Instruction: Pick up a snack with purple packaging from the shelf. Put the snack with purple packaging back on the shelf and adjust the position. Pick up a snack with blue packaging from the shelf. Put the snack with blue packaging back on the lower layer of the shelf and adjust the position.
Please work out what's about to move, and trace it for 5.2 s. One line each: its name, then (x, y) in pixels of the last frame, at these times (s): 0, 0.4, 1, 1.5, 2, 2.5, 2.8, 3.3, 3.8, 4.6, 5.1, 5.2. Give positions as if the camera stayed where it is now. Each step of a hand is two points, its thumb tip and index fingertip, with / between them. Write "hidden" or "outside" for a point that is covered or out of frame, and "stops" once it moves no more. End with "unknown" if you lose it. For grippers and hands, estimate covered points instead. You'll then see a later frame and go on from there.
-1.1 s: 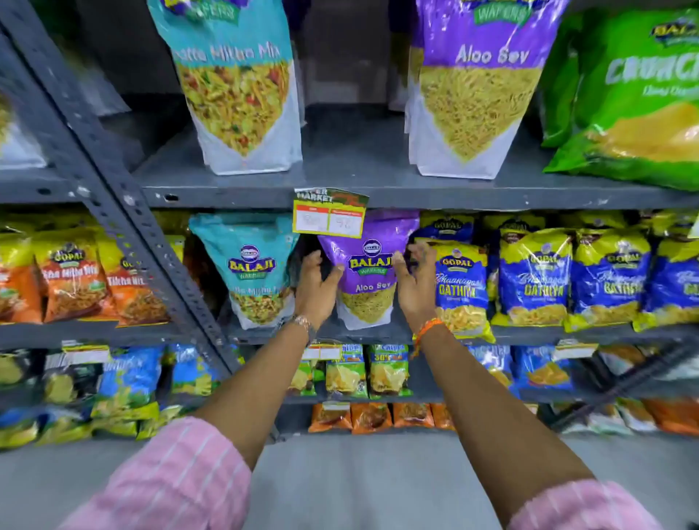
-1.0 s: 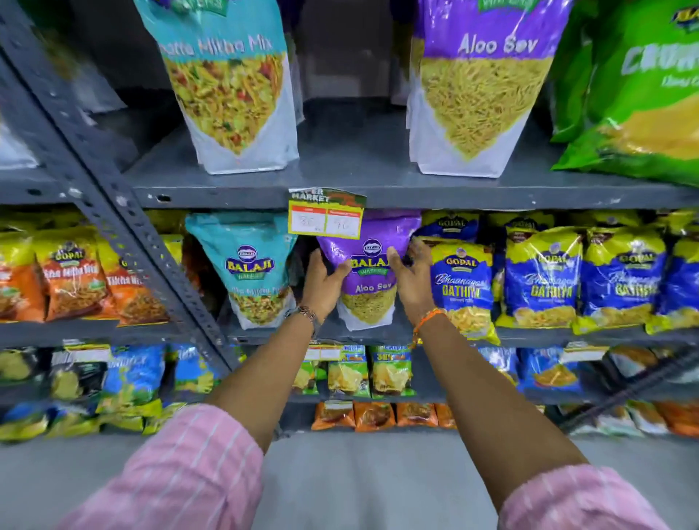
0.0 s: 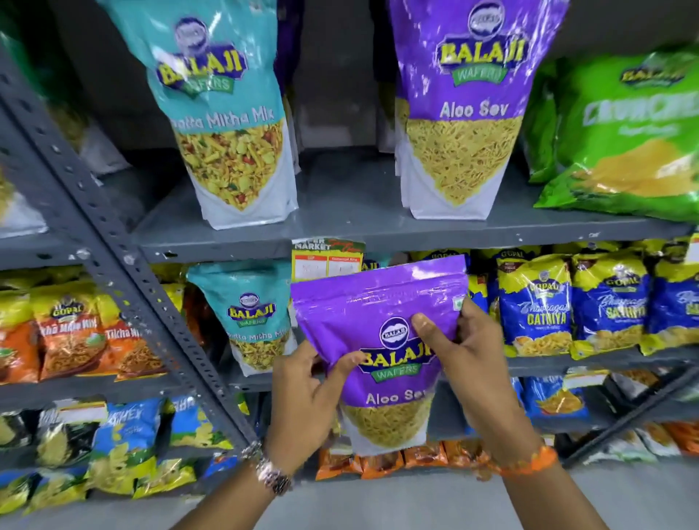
purple Balaji Aloo Sev snack pouch: (387, 363) (371, 198) (335, 118) (332, 112) stops
teal-blue Balaji Khatta Mitha Mix snack pouch: (218, 107) (218, 107) (218, 107) (218, 107) (223, 117) (189, 128) (175, 138) (159, 257) (343, 398) (364, 307) (358, 314) (358, 315)
left hand: (361, 351)/(348, 350) (322, 133)/(302, 156) (303, 58)/(283, 89) (216, 98)/(186, 75) (238, 196)/(193, 144) (216, 196)/(141, 152) (186, 208)/(105, 159) (162, 368)/(105, 287) (340, 462)/(314, 404) (366, 350)/(337, 309) (362, 354)/(332, 315) (357, 353)/(328, 318)
right hand: (417, 317)/(423, 304) (415, 78)/(410, 73) (361, 8)/(370, 28) (347, 122)/(388, 77) (262, 187)/(258, 143) (215, 171)/(225, 131) (226, 185)/(224, 155) (214, 290)/(215, 236) (352, 412)/(361, 380) (379, 321)/(384, 296) (375, 329)/(384, 304) (378, 325)/(390, 301)

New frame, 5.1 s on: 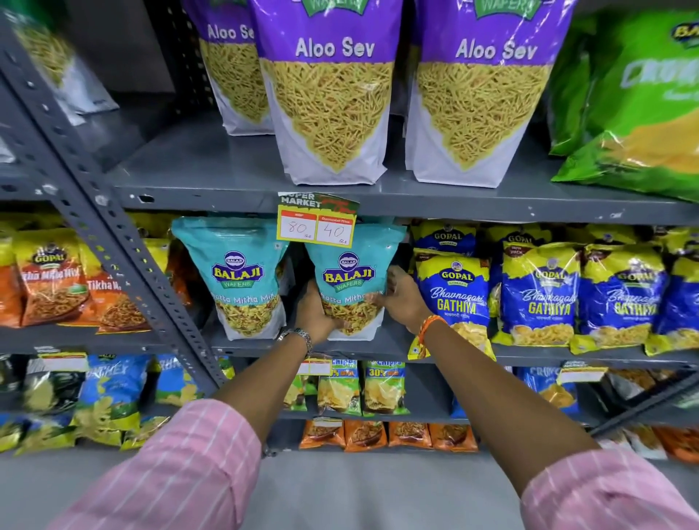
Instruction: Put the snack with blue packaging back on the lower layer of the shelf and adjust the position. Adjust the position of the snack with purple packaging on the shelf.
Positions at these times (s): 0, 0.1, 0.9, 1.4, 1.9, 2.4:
purple Balaji Aloo Sev snack pouch: (330, 38) (330, 38) (328, 22) (289, 24) (193, 37) (200, 35)
left hand: (350, 325)/(323, 283) (346, 324)/(318, 286) (291, 138)/(258, 104) (262, 105)/(253, 93) (171, 114)/(168, 106) (176, 111)/(175, 107)
right hand: (366, 301)/(379, 276) (369, 297)/(385, 274) (340, 116)/(372, 85) (295, 113)/(338, 82) (206, 124)/(254, 101) (204, 120)/(259, 103)

